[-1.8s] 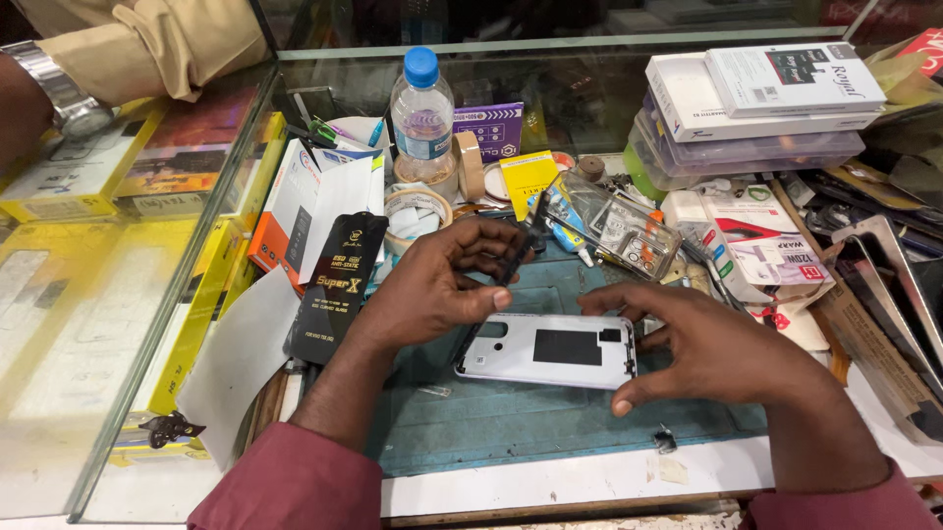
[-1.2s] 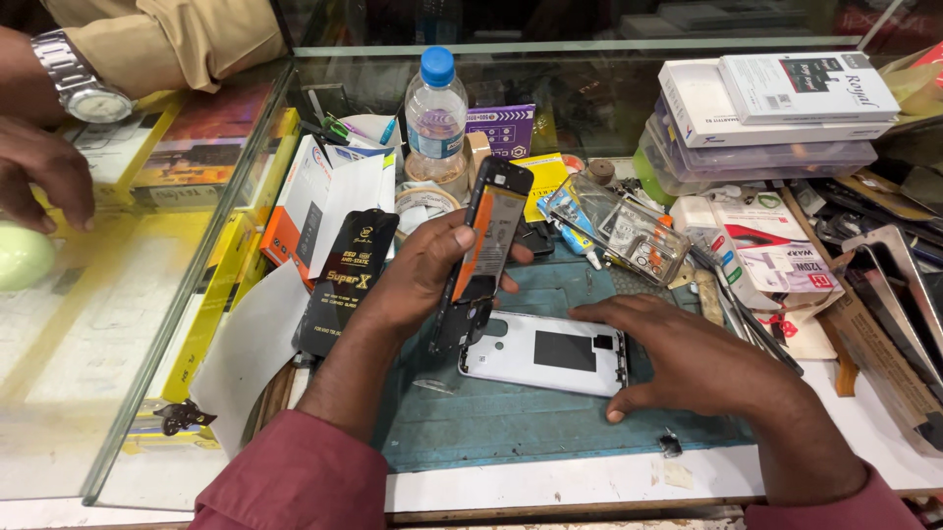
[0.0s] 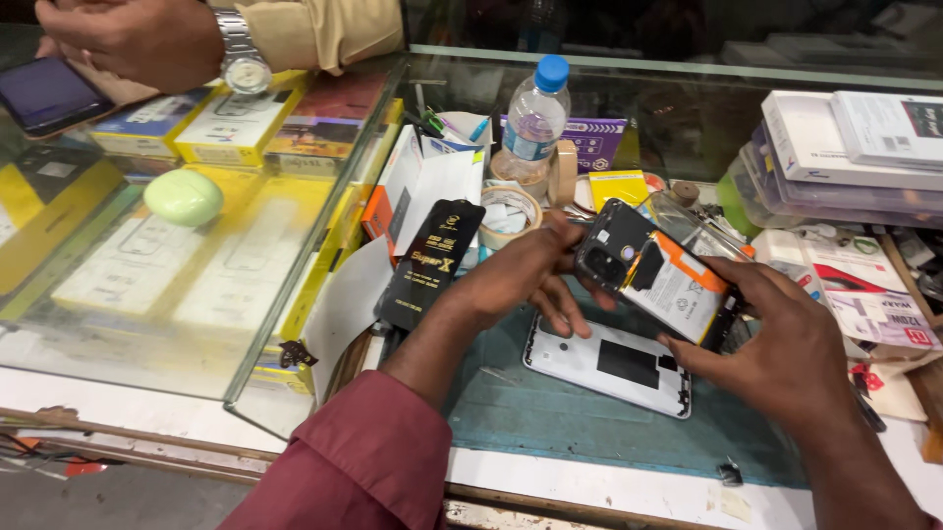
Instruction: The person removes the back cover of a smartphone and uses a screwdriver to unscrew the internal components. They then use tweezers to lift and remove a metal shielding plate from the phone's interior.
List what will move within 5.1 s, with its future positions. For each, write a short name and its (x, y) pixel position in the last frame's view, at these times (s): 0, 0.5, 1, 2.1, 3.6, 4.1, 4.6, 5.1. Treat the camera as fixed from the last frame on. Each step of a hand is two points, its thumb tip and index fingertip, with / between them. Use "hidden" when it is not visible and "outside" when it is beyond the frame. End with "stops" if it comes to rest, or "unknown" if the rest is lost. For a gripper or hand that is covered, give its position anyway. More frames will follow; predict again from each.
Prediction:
smartphone with exposed battery: (657, 275) (638, 283) (635, 286) (641, 287) (570, 232) (573, 240) (565, 235) (571, 250)
lavender phone back cover: (607, 364) (607, 364) (607, 364) (607, 364) (617, 372) (662, 340) (718, 316) (770, 307)
left hand: (561, 203)/(614, 251) (599, 290)/(613, 250) (599, 273)/(612, 256) (609, 277)/(610, 244) (527, 212)/(533, 176) (535, 218)/(546, 190) (524, 210)/(538, 185) (542, 222)/(555, 195)
right hand: (671, 349)/(712, 261) (628, 357)/(693, 283) (651, 330)/(668, 295) (664, 326)/(657, 308) (678, 397)/(686, 339) (681, 402)/(689, 321) (720, 372)/(748, 298) (840, 348)/(778, 311)

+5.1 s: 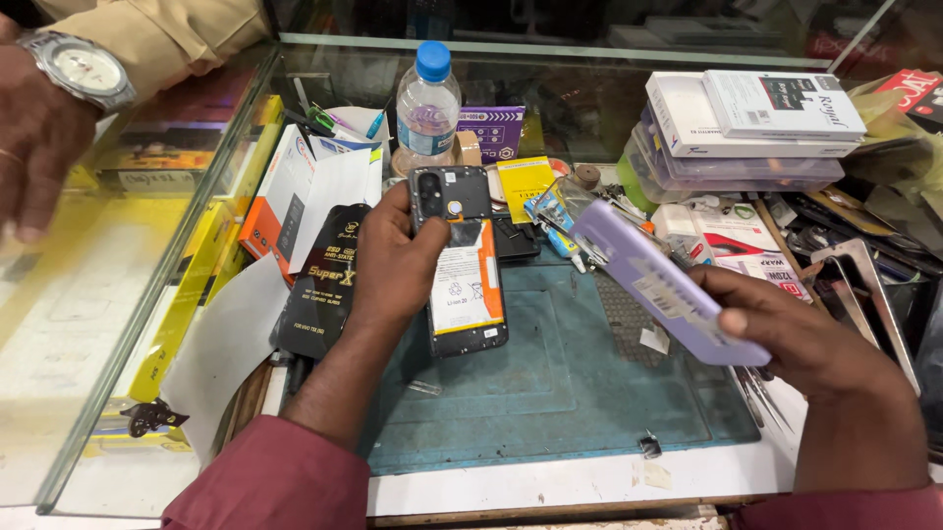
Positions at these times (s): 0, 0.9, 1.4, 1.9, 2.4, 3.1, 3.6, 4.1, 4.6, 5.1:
smartphone with exposed battery: (458, 261) (494, 290) (532, 317) (509, 353) (525, 384) (534, 405) stops
lavender phone back cover: (666, 286) (615, 335) stops
transparent phone case: (589, 224) (589, 224) (589, 224) (589, 224) (589, 224) (589, 224) (589, 224) (589, 224) (608, 235) (623, 228)
left hand: (442, 223)/(452, 193) (477, 250)/(474, 227) (524, 303)/(512, 240) (497, 278)/(467, 275) (474, 380)/(458, 343) (533, 218)/(508, 220) (518, 311)/(509, 297) (517, 309)/(506, 299) (505, 278)/(489, 265) (485, 210)/(471, 223)
right hand: (726, 318)/(674, 287) (618, 381)/(644, 314) (530, 399)/(565, 289) (541, 437)/(539, 319) (576, 449)/(545, 345) (745, 322)/(732, 301) (757, 376)/(760, 362) (780, 379)/(782, 361) (673, 306)/(677, 281) (694, 255)/(697, 245)

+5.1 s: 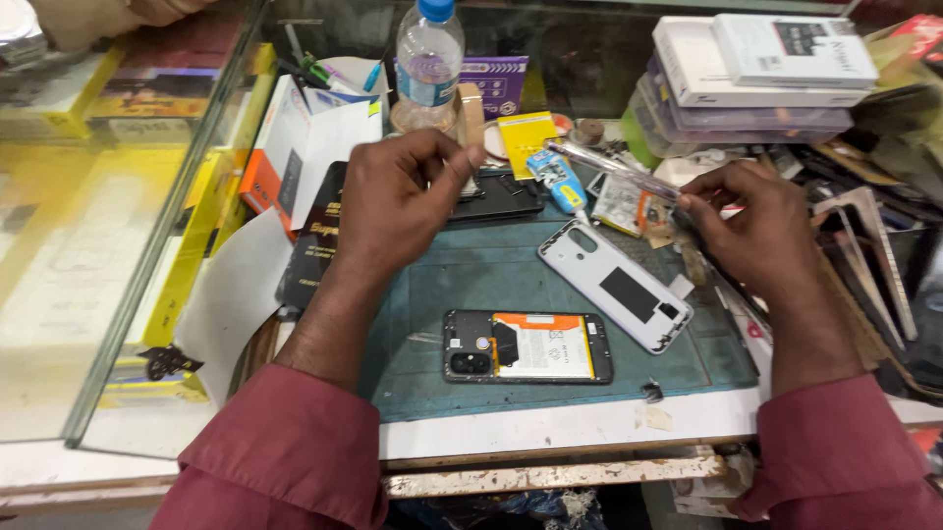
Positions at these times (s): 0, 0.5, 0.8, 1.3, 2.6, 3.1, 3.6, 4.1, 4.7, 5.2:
smartphone with exposed battery: (526, 346) (526, 346) (526, 346) (526, 346) (526, 346) (526, 346) (526, 346) (508, 342) (490, 312) (486, 314)
gray precision screwdriver: hidden hidden hidden hidden hidden (463, 274) (614, 257) (602, 233) (592, 290) (587, 295)
transparent phone case: (617, 172) (593, 184) stops
left hand: (475, 154)/(462, 169) (276, 85)/(389, 133) (405, 240)/(394, 228) (358, 256)/(351, 246) (293, 350)/(292, 353) (478, 272)/(437, 267) (560, 343)/(552, 265) (492, 386)/(512, 297) (474, 353)/(474, 282) (475, 357)/(468, 285)
right hand: (688, 199)/(692, 190) (648, 229)/(652, 214) (650, 238)/(650, 217) (656, 238)/(656, 221) (645, 242)/(652, 225) (617, 267)/(614, 247) (602, 276)/(605, 252) (588, 263)/(629, 170) (588, 316)/(599, 247) (580, 321)/(593, 258)

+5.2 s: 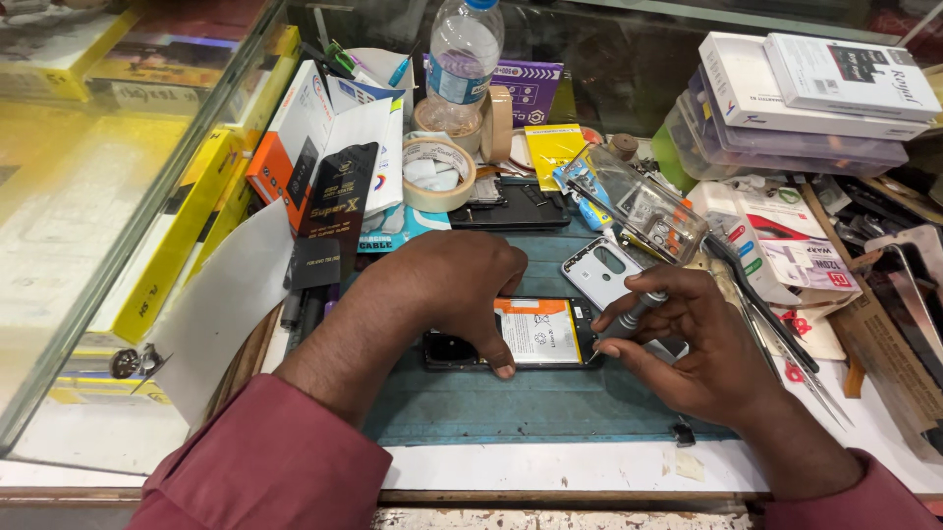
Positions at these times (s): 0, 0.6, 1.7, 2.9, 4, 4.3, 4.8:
right hand: (613, 351)/(637, 283) (607, 355)/(641, 286) (612, 350)/(599, 293) (605, 335)/(599, 272) (652, 337)/(604, 280) (621, 349)/(608, 274) (616, 342)/(603, 268)

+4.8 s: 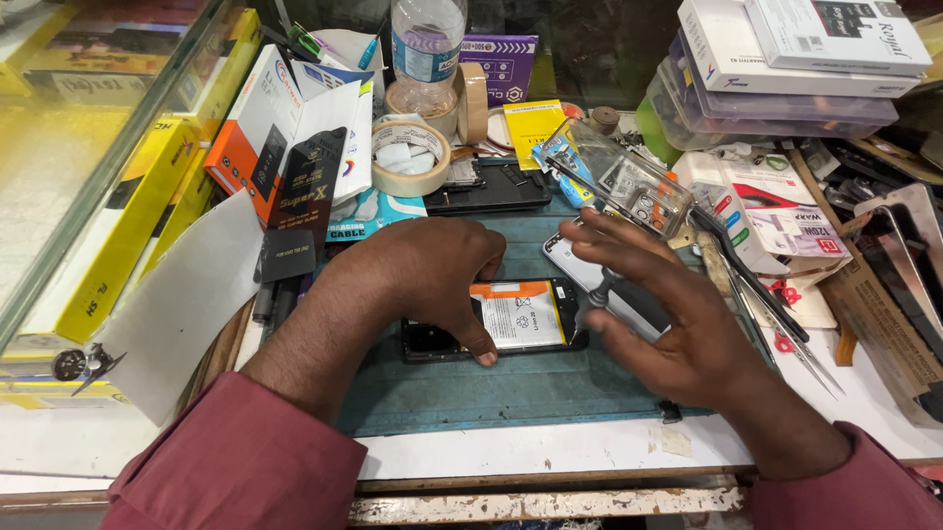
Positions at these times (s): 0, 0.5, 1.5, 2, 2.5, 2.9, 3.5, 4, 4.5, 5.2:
gray precision screwdriver: (597, 299) (592, 303) (687, 228) (680, 226) (693, 215) (626, 277) (615, 275) (618, 280) (612, 276) (609, 277)
right hand: (595, 324)/(576, 248) (608, 317)/(572, 248) (671, 249)/(679, 183) (667, 225)/(672, 222) (677, 217)/(690, 204) (608, 296)/(617, 220) (600, 297)/(605, 231) (603, 299)/(611, 237) (603, 297)/(596, 219) (615, 295)/(598, 218)

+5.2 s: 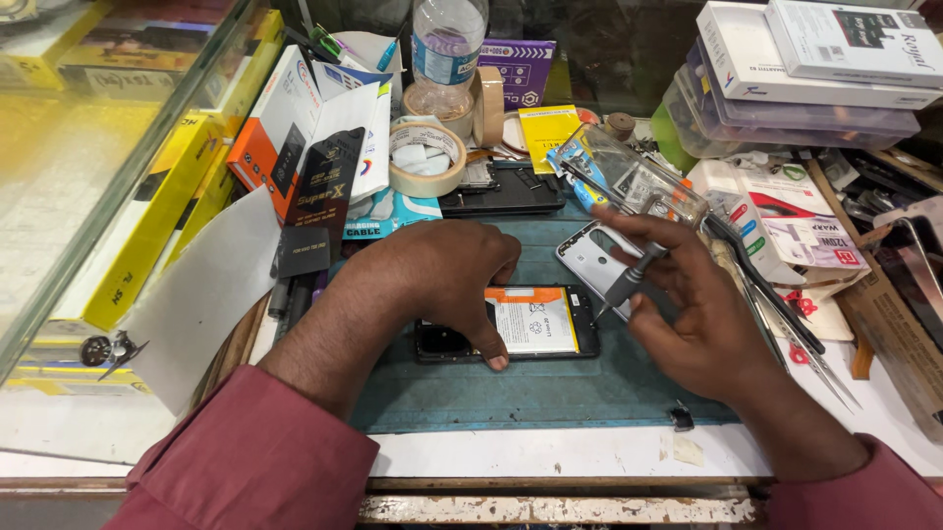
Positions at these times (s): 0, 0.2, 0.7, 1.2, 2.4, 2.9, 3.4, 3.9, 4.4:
gray precision screwdriver: (626, 281) (627, 284) (625, 287) (629, 278) (704, 234) (699, 239) (702, 240) (634, 268) (620, 285)
right hand: (632, 300)/(618, 222) (638, 304)/(613, 236) (647, 306)/(604, 235) (618, 303)/(613, 226) (697, 243)/(698, 200) (696, 219)/(704, 225) (698, 219)/(713, 231) (630, 293)/(646, 202) (612, 309)/(619, 237)

